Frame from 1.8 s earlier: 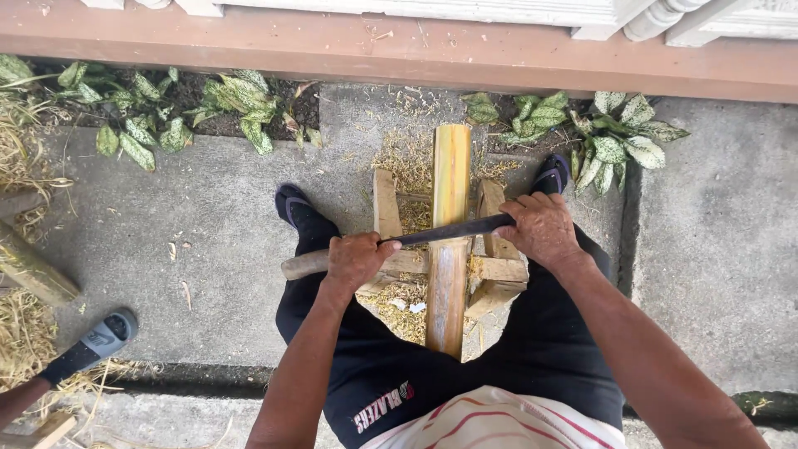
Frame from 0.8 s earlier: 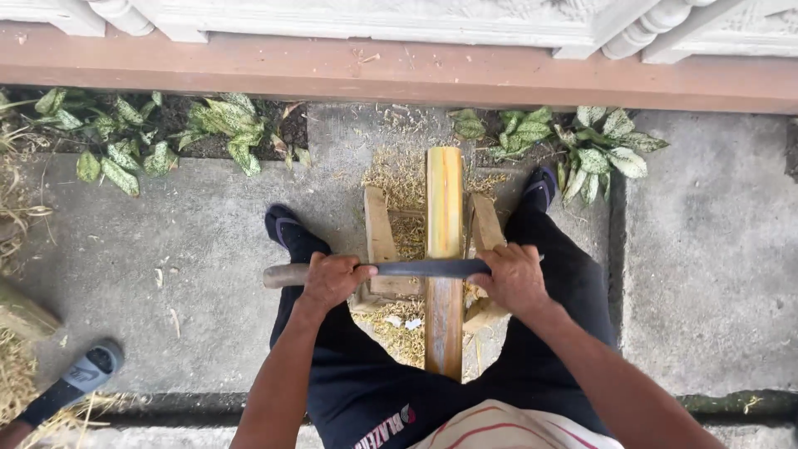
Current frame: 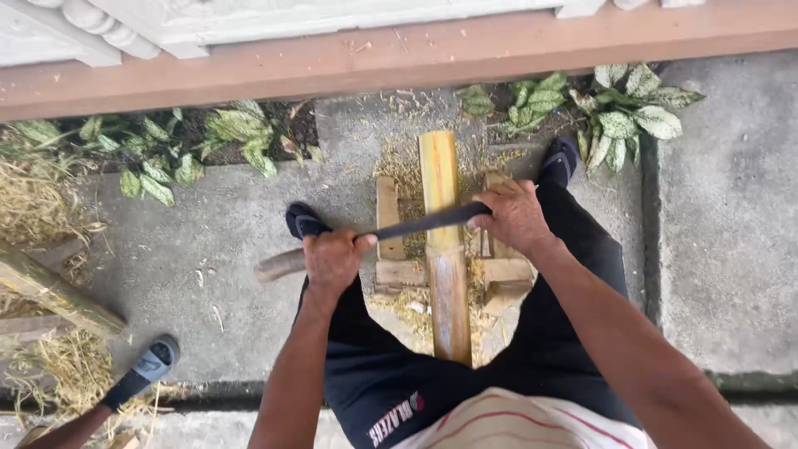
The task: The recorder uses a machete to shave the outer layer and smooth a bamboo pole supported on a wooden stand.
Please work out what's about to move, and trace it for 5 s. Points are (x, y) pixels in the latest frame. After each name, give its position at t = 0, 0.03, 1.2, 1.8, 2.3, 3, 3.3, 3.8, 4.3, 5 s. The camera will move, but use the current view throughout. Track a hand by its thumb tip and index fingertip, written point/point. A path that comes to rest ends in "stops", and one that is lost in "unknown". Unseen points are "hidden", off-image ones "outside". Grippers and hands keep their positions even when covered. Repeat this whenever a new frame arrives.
machete with wooden handle: (397, 231) (399, 235) (406, 245) (400, 237) (406, 275) (415, 190) (426, 174) (439, 165) (460, 168) (461, 166)
partly shaved bamboo pole: (445, 248) (445, 248) (445, 248) (445, 248) (445, 248) (434, 229) (434, 229) (448, 219) (456, 207) (461, 196)
left hand: (380, 247)/(358, 257) (380, 247)/(358, 257) (369, 269)/(346, 261) (365, 272)/(346, 264) (368, 339)/(355, 309) (400, 268)/(378, 262) (410, 248)/(394, 241) (415, 239)/(406, 232) (420, 237)/(407, 230) (420, 229)/(408, 220)
right hand: (470, 228)/(476, 207) (472, 230)/(477, 207) (486, 231)/(495, 213) (479, 233)/(485, 216) (488, 246)/(493, 224) (429, 232)/(465, 205) (430, 233)/(450, 217) (434, 234)/(469, 204) (434, 232)/(479, 198) (440, 216)/(483, 183)

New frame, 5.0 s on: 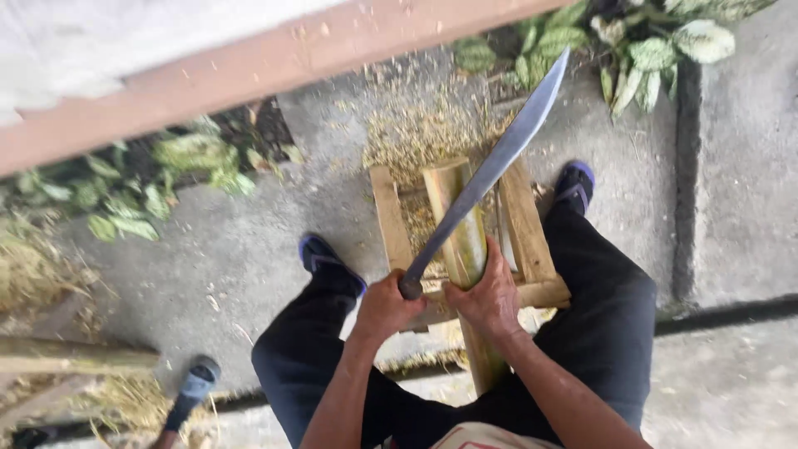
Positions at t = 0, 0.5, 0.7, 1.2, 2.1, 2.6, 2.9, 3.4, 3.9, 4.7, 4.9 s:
machete with wooden handle: (461, 206) (449, 200) (438, 207) (433, 204) (438, 270) (401, 214) (397, 180) (398, 173) (410, 207) (401, 197) (392, 177)
partly shaved bamboo pole: (469, 277) (474, 293) (472, 297) (462, 293) stops
left hand: (426, 297)/(410, 281) (426, 290)/(402, 282) (408, 290)/(394, 287) (404, 270)/(392, 264) (424, 292)/(403, 298) (385, 235)/(366, 249) (375, 200)/(358, 208) (378, 193)/(355, 209) (396, 224)/(368, 239) (383, 214)/(357, 232) (373, 197)/(352, 210)
right hand: (446, 283)/(491, 233) (446, 288)/(496, 231) (443, 281)/(493, 227) (530, 257)/(518, 235) (525, 238)/(543, 187) (503, 171)/(520, 145) (491, 144)/(510, 107) (480, 141)/(506, 102) (492, 179)/(513, 136) (483, 167)/(511, 136) (474, 147)/(502, 108)

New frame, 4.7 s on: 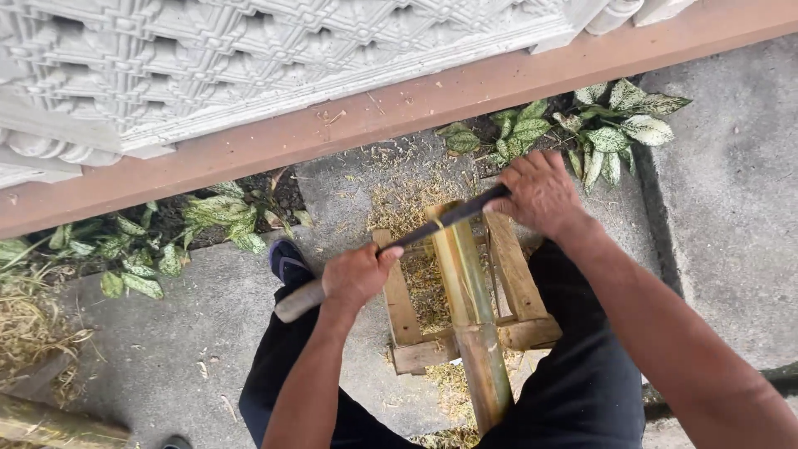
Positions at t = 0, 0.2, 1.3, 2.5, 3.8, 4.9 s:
machete with wooden handle: (415, 234) (407, 217) (422, 302) (426, 275) (408, 220) (422, 254)
left hand: (400, 249)/(376, 268) (392, 233)/(372, 248) (413, 314)/(388, 324) (410, 290)/(384, 304) (390, 236)/(371, 253) (405, 269)/(383, 280)
right hand: (485, 208)/(506, 183) (476, 191)/(497, 162) (501, 284)/(519, 259) (496, 255)/(518, 231) (473, 197)/(495, 170) (489, 238)/(514, 219)

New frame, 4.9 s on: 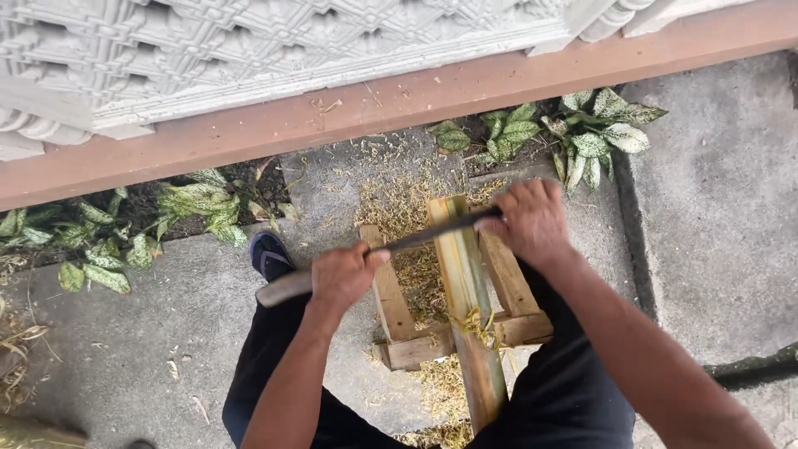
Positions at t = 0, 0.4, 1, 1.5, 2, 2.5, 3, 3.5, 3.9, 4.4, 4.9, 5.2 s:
machete with wooden handle: (409, 241) (415, 253) (416, 253) (403, 221) (404, 211) (404, 308) (399, 211) (402, 223) (409, 289) (410, 288) (409, 266) (401, 214)
left hand: (391, 256)/(367, 268) (397, 269)/(375, 283) (400, 263)/(375, 282) (384, 238)/(364, 247) (386, 233)/(366, 245) (389, 319)/(367, 327) (385, 226)/(364, 237) (382, 237)/(364, 258) (395, 300)/(371, 312) (392, 296)/(370, 308) (392, 276)/(370, 289) (384, 236)/(362, 250)
right hand: (478, 226)/(502, 208) (486, 231)/(509, 211) (488, 230)/(508, 207) (467, 202)/(485, 176) (465, 191)/(478, 164) (471, 306)/(490, 283) (469, 189)/(483, 162) (469, 204)/(493, 185) (484, 274)/(507, 250) (483, 272)/(502, 249) (476, 254)/(498, 233) (466, 198)/(490, 177)

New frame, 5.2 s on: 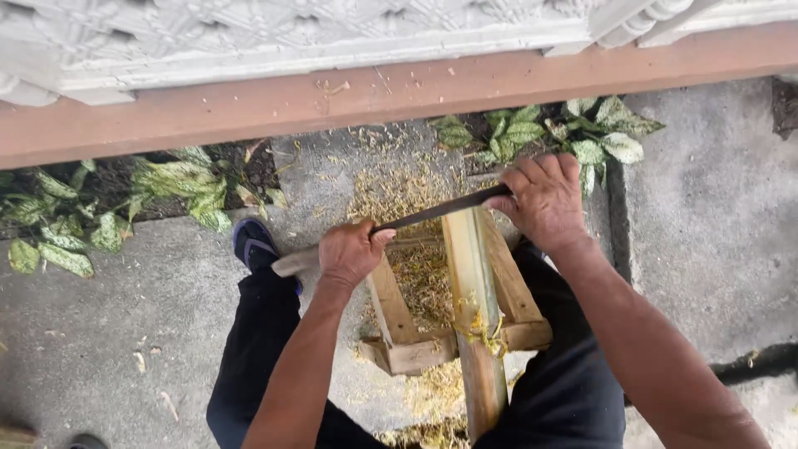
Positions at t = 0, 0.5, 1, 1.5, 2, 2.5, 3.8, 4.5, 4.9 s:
machete with wooden handle: (415, 218) (417, 221) (427, 322) (422, 253) (424, 233) (422, 286) (424, 314) (417, 287) (419, 286)
left hand: (394, 238)/(369, 251) (389, 248)/(369, 253) (403, 333)/(377, 332) (403, 269)/(373, 281) (405, 249)/(376, 256) (398, 297)/(373, 306) (407, 319)/(377, 321) (393, 300)/(369, 309) (390, 297)/(371, 294)
right hand: (486, 208)/(511, 188) (479, 218)/(506, 205) (503, 323)/(522, 303) (499, 237)/(516, 215) (502, 226)/(511, 201) (501, 274)/(513, 255) (506, 310)/(523, 288) (489, 278)/(505, 259) (490, 276)/(510, 259)

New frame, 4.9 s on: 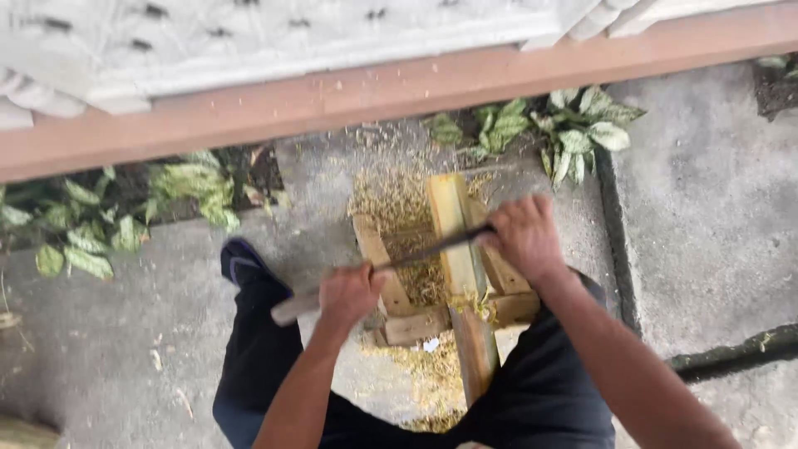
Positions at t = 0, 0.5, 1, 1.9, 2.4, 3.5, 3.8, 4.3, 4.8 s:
machete with wooden handle: (411, 258) (414, 277) (424, 293) (422, 273) (418, 237) (425, 272) (420, 269) (324, 265) (389, 253)
left hand: (385, 270)/(368, 271) (388, 282)/(366, 293) (409, 303)/(383, 313) (423, 285)/(394, 293) (401, 258)/(380, 270) (408, 278)/(383, 284) (411, 271)/(384, 278) (333, 282)/(348, 303) (385, 267)/(376, 262)
right hand: (477, 243)/(496, 226) (483, 265)/(495, 240) (611, 240)/(635, 222) (578, 249)/(596, 235) (579, 248)/(597, 234) (569, 238)/(583, 226) (570, 240)/(584, 227) (433, 239)/(447, 200) (471, 197)/(468, 145)

